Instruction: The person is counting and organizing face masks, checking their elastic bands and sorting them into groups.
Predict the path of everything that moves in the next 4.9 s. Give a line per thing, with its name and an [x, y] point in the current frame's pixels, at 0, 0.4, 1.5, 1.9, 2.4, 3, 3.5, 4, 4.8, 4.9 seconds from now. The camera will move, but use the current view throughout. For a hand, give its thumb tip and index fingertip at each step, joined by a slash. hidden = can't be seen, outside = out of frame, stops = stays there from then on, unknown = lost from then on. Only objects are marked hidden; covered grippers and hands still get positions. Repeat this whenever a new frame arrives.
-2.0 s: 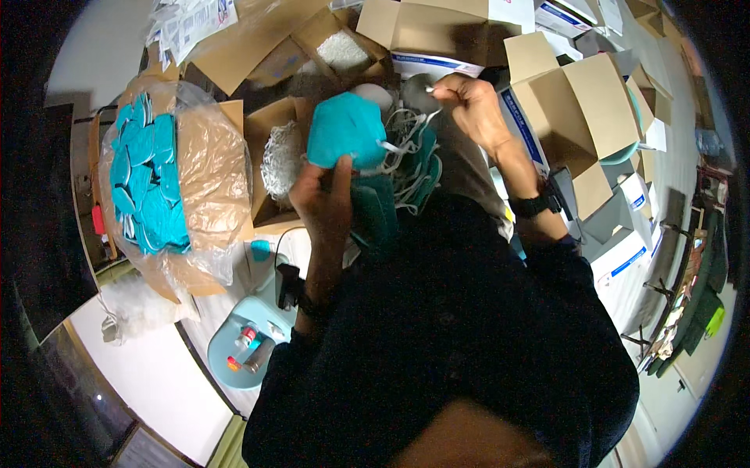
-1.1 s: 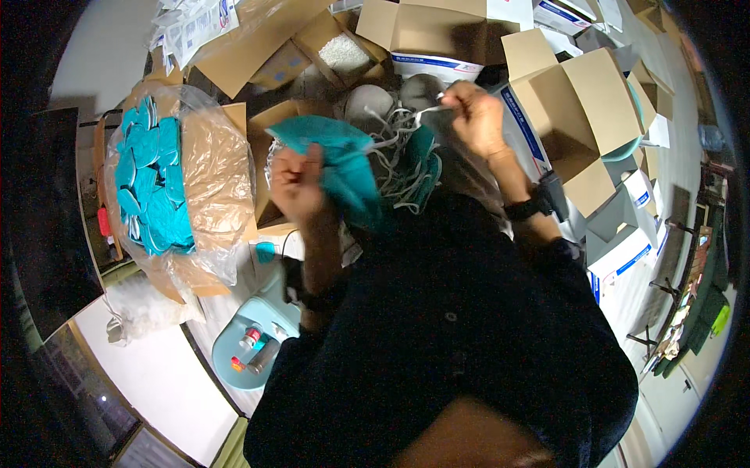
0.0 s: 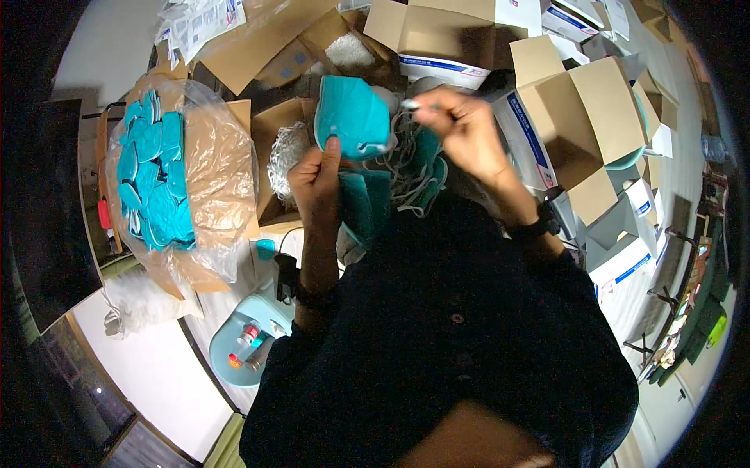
stack of teal face masks: [364, 204] [373, 198] [345, 211] [379, 210] [380, 215] [324, 202] [375, 218] [385, 204] stops
teal folded face mask: [352, 118] [366, 124] hidden hidden hidden hidden hidden hidden hidden hidden
teal folded face mask: [427, 152] [426, 147] [423, 134] [402, 125] [381, 139] [298, 102] [399, 108] [379, 115] [356, 114] [358, 114]
left hand: [334, 140]/[347, 157] [338, 142]/[344, 155] [332, 153]/[338, 167] [387, 142]/[384, 144] [369, 151]/[363, 156] [285, 138]/[291, 135] [378, 147]/[392, 160] [377, 141]/[373, 145] [358, 134]/[357, 144] [358, 134]/[357, 144]
right hand: [419, 117]/[415, 106] [387, 166]/[389, 162] [433, 109]/[429, 105] [408, 115]/[404, 97] [458, 85]/[456, 85] [425, 135]/[419, 129] [415, 107]/[411, 96] [417, 116]/[404, 89] [383, 143]/[384, 133] [385, 145]/[387, 139]

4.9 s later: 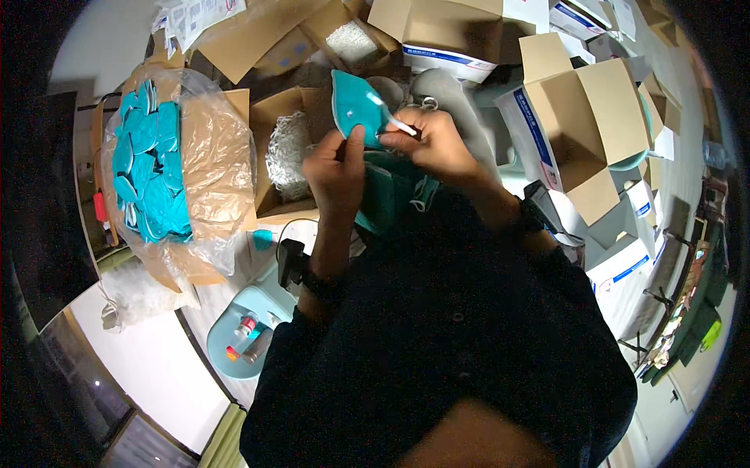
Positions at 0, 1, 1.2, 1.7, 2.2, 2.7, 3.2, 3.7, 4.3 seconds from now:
stack of teal face masks: [386, 197] [364, 210] [384, 226] [404, 205] [407, 211] [400, 200] [350, 214] [351, 215] [325, 213]
teal folded face mask: hidden [419, 175] [413, 165] [418, 133] [411, 135] [382, 113] [429, 174] [425, 197] [414, 201]
left hand: [358, 130]/[357, 139] [360, 158]/[356, 163] [411, 160]/[394, 162] [401, 146]/[390, 159] [394, 149]/[383, 164] [370, 137]/[367, 152] [390, 186]/[402, 174] [390, 194]/[405, 183] [400, 231]/[412, 217]
right hand: [385, 141]/[387, 134] [446, 155]/[431, 146] [429, 145]/[412, 142] [425, 122]/[430, 106] [443, 103]/[446, 102] [403, 149]/[406, 147] [438, 145]/[411, 128] [431, 190]/[428, 181] [428, 137]/[438, 140]

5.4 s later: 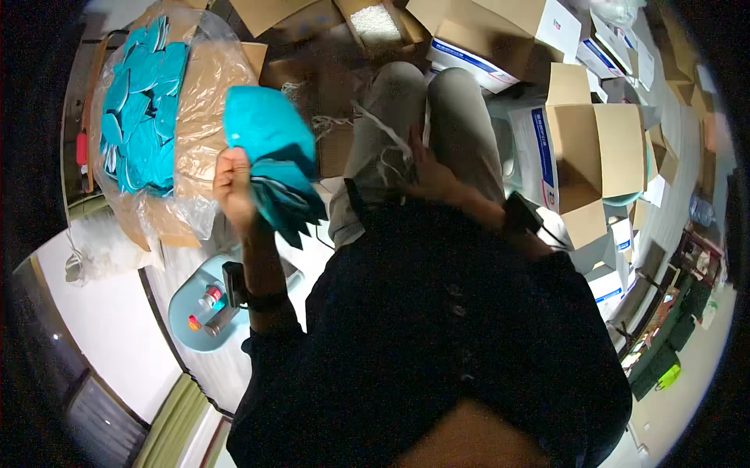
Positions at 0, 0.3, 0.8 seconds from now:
stack of teal face masks: [281, 190] [236, 197] [245, 219]
teal folded face mask: [268, 126] [207, 151] [227, 178]
bunch of white elastic bands: [393, 152] [371, 155] [304, 130]
left hand: [245, 152]/[252, 148] [193, 179]/[202, 165] [210, 206]/[220, 191]
right hand: [396, 172]/[405, 129] [387, 160]/[382, 150] [317, 142]/[318, 133]

